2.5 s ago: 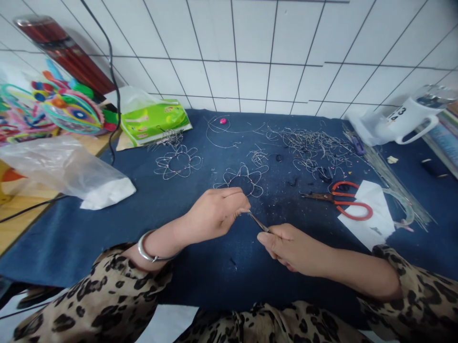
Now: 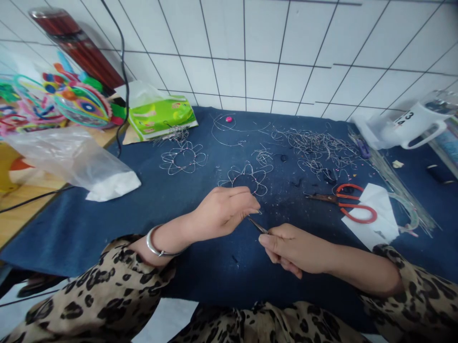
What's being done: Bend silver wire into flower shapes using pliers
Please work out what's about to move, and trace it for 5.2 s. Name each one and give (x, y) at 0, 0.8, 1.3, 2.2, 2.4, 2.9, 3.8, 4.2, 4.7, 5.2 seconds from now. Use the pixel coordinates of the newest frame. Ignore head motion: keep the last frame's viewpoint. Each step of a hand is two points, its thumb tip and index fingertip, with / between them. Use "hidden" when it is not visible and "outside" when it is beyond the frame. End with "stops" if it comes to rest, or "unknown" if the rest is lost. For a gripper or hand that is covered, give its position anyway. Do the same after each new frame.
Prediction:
needle-nose pliers: (266, 232) (277, 229) (279, 211) (278, 212) (278, 212) (276, 213) (273, 222) (277, 219) (276, 216) (276, 215)
short silver wire piece: (250, 214) (253, 208) (255, 209) (257, 208) (257, 206) (256, 209) (256, 221) (256, 217) (255, 214) (255, 211)
left hand: (251, 209)/(258, 210) (246, 206)/(252, 206) (248, 207)/(253, 209) (250, 206)/(255, 208) (251, 204)/(256, 206) (255, 205)/(254, 211) (256, 216)/(255, 223) (257, 210)/(252, 219) (257, 207)/(250, 216) (256, 205)/(250, 214)
right hand: (259, 235)/(275, 259) (269, 236)/(285, 249) (279, 215)/(291, 212) (274, 219)/(287, 218) (273, 219)/(285, 219) (272, 219)/(285, 217) (273, 225)/(284, 221) (284, 215)/(284, 216) (277, 215)/(283, 212) (274, 218)/(286, 214)

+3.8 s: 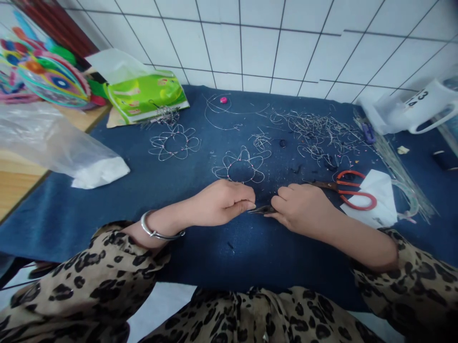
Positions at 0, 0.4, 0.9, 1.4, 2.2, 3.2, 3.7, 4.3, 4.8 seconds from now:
needle-nose pliers: (270, 210) (274, 207) (274, 204) (273, 202) (271, 209) (275, 202) (275, 200) stops
short silver wire piece: (253, 209) (252, 205) (251, 201) (251, 198) (253, 203) (252, 194) (253, 187) (256, 190) (256, 191)
left hand: (252, 204)/(251, 211) (253, 197)/(248, 206) (253, 194)/(245, 203) (252, 192)/(246, 201) (251, 198)/(248, 206) (251, 191)/(251, 195) (252, 183)/(251, 185) (253, 184)/(254, 188) (255, 185)/(254, 189)
right hand: (270, 213)/(282, 209) (282, 203)/(282, 203) (274, 202)/(281, 199) (271, 206)/(284, 202) (264, 216)/(278, 213) (271, 209)/(283, 209) (270, 206)/(283, 205) (266, 209)/(278, 207) (268, 206)/(280, 204)

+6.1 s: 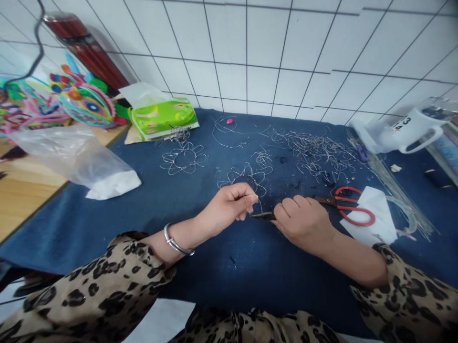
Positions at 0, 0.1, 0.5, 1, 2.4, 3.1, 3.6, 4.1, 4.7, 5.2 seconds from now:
needle-nose pliers: (273, 216) (273, 216) (269, 221) (271, 226) (283, 209) (276, 168) (275, 171) stops
short silver wire piece: (260, 205) (260, 205) (260, 209) (261, 214) (264, 214) (264, 175) (261, 177) stops
silver wire flower: (245, 183) (245, 183) (245, 183) (245, 183) (245, 183) (245, 183) (245, 194) (251, 200) stops
left hand: (258, 196)/(254, 204) (257, 195)/(254, 204) (258, 204)/(259, 210) (258, 210)/(261, 213) (260, 215)/(265, 214) (248, 169)/(255, 160) (249, 177)/(250, 179) (250, 184)/(254, 184) (249, 186)/(255, 183) (250, 186)/(258, 184)
right hand: (273, 217)/(283, 216) (272, 218)/(283, 218) (264, 229)/(278, 226) (263, 233)/(280, 234) (268, 212)/(274, 219) (268, 172)/(270, 178) (267, 174)/(270, 179) (269, 177)/(276, 181) (266, 179)/(270, 184) (267, 176)/(269, 182)

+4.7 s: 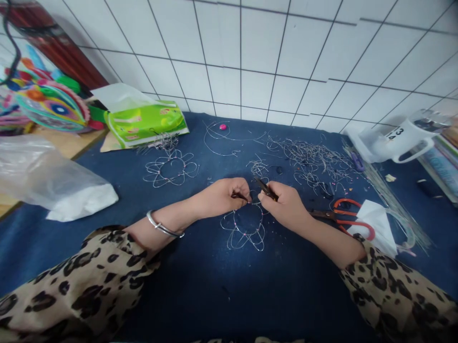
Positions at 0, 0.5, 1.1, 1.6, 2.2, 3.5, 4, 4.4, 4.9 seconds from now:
right hand: (263, 195)/(267, 201) (263, 193)/(265, 199) (265, 191)/(266, 196) (264, 191)/(265, 196) (272, 199)/(279, 198) (276, 193)/(280, 196) (275, 195)/(279, 198) (274, 196)/(279, 200) (269, 198)/(278, 199)

